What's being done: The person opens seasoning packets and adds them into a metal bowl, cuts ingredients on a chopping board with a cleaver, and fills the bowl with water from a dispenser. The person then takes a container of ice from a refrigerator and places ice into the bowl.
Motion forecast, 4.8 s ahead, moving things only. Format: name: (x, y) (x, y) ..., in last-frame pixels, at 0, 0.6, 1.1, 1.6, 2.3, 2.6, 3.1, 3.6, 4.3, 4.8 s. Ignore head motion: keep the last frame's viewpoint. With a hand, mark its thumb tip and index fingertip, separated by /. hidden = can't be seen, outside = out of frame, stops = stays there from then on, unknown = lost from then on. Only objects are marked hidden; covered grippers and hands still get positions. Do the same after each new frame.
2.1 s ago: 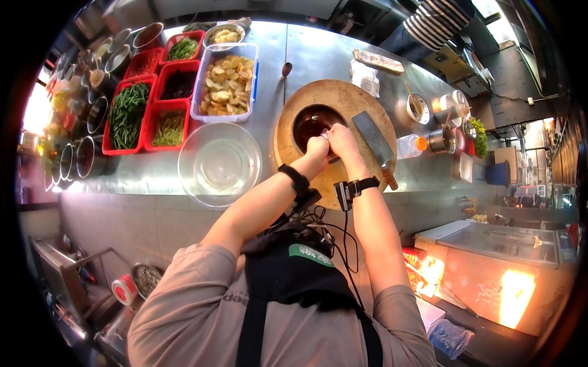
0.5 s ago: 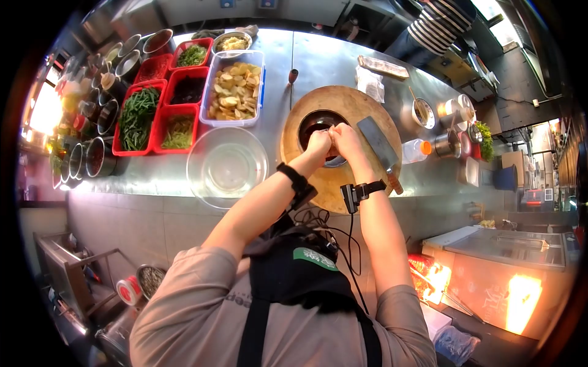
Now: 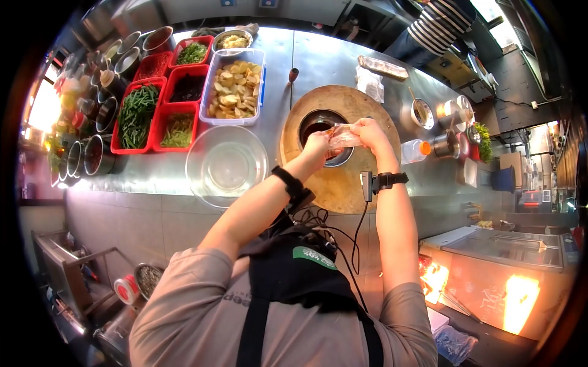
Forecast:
metal bowl of dark sauce: (324, 136) (324, 136) (324, 136) (324, 136) (324, 136) (320, 142) (330, 145) (367, 172) (462, 199) (480, 214)
clear plastic seasoning packet: (343, 138) (332, 139) (331, 139) (338, 138) (335, 139) (334, 140) (386, 185) (438, 263) (490, 206) hidden
left hand: (327, 134)/(336, 134) (330, 135)/(338, 141) (333, 137)/(339, 141) (327, 134)/(336, 134) (326, 147)/(326, 144) (320, 131)/(305, 137) (317, 153)/(319, 147) (355, 189)/(356, 184) (463, 201)/(461, 191) (483, 210)/(482, 207)
right hand: (350, 127)/(352, 132) (332, 133)/(338, 139) (330, 136)/(334, 138) (342, 129)/(344, 132) (341, 142)/(342, 143) (344, 139)/(351, 137) (397, 188)/(394, 187) (443, 266)/(441, 265) (493, 212)/(491, 211) (482, 231)/(478, 228)

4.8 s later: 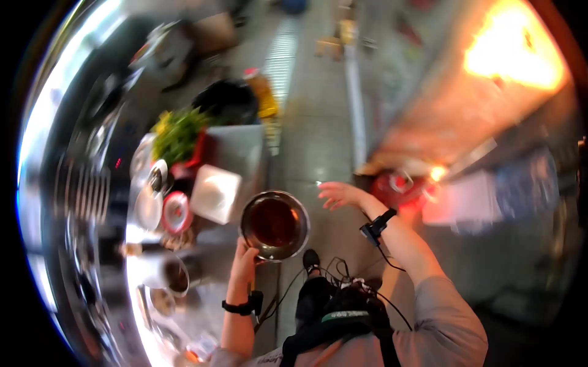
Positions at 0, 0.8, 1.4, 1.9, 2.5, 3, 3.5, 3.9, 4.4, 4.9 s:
metal bowl of dark sauce: (275, 226) (472, 250) (485, 273) (470, 244) stops
left hand: (256, 254)/(255, 237) (461, 249)/(460, 238) (479, 260)/(477, 248) (482, 241)/(490, 232) (482, 247)/(482, 240) (483, 244)/(482, 240) (478, 241)/(477, 235) (478, 240)/(477, 234) stops
right hand: (325, 192)/(319, 187) (485, 280)/(485, 271) (486, 288)/(488, 283) (473, 257)/(475, 253) (475, 251)/(477, 247) stops

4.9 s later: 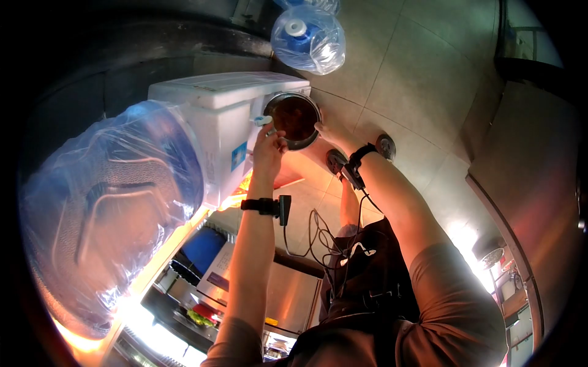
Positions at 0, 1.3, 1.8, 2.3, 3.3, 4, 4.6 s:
metal bowl of dark sauce: (292, 120) (291, 120) (289, 118) (301, 120) (277, 331) (312, 353) hidden
left hand: (275, 134)/(271, 122) (278, 133)/(272, 120) (275, 129)/(275, 118) (293, 226)/(295, 222) (377, 316)/(378, 313) (391, 311)/(392, 309) (395, 315)/(397, 311)
right hand: (317, 125)/(314, 106) (315, 124)/(313, 107) (312, 121)/(309, 105) (313, 114)/(312, 98) (272, 329)/(270, 327) (308, 350)/(310, 349) (308, 341)/(308, 343)

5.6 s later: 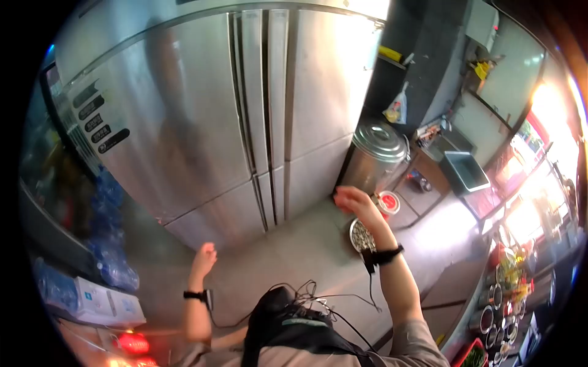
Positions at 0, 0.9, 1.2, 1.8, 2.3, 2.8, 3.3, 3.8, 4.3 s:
steel refrigerator door: (329, 87) (349, 73) (408, 100) (425, 102) (404, 172) hidden hidden hidden hidden
clear plastic ice container with blue clips: hidden (289, 40) (289, 40) (339, 41) (373, 229) (379, 345) (378, 354) outside outside
left hand: (214, 253)/(212, 246) (271, 165)/(271, 158) (307, 74)/(304, 58) (338, 62)/(341, 52) (344, 241)/(348, 237) (343, 337)/(346, 337) (365, 327)/(367, 327) (399, 359)/outside outside
right hand: (344, 201)/(339, 191) (333, 134)/(341, 125) (413, 178)/(410, 169) (456, 168)/(455, 160) (469, 202)/(468, 196) outside (344, 354)/outside (354, 362)/outside outside

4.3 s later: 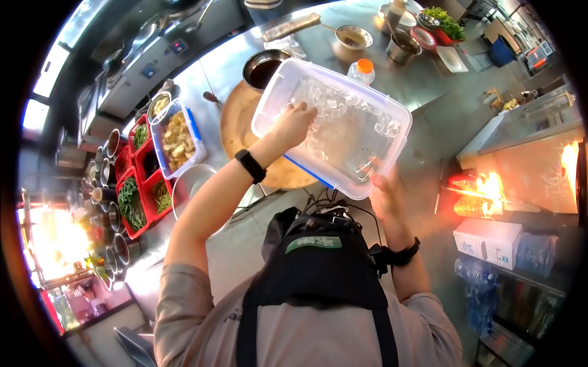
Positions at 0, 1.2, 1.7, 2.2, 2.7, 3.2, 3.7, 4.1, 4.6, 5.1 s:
clear plastic ice container with blue clips: (333, 128) (357, 96) (348, 99) (349, 100) (349, 103) (338, 102) (346, 102) (343, 98) (351, 105) (358, 115)
left hand: (301, 122)/(309, 117) (284, 57)/(289, 49) (334, 127)/(343, 111) (348, 143)/(346, 140) (358, 126)/(363, 126) (380, 122)/(394, 106) (338, 94)/(350, 76) (340, 97)/(348, 81) (335, 103)/(340, 95) (308, 62)/(304, 58)
right hand: (376, 176)/(383, 150) (395, 138)/(402, 127) (385, 137)/(391, 128) (392, 137)/(394, 127) (393, 137)/(397, 129) (378, 133)/(382, 126) (386, 136)/(391, 121) (384, 133)/(389, 122) (389, 139)/(394, 125) (403, 154)/(404, 140)

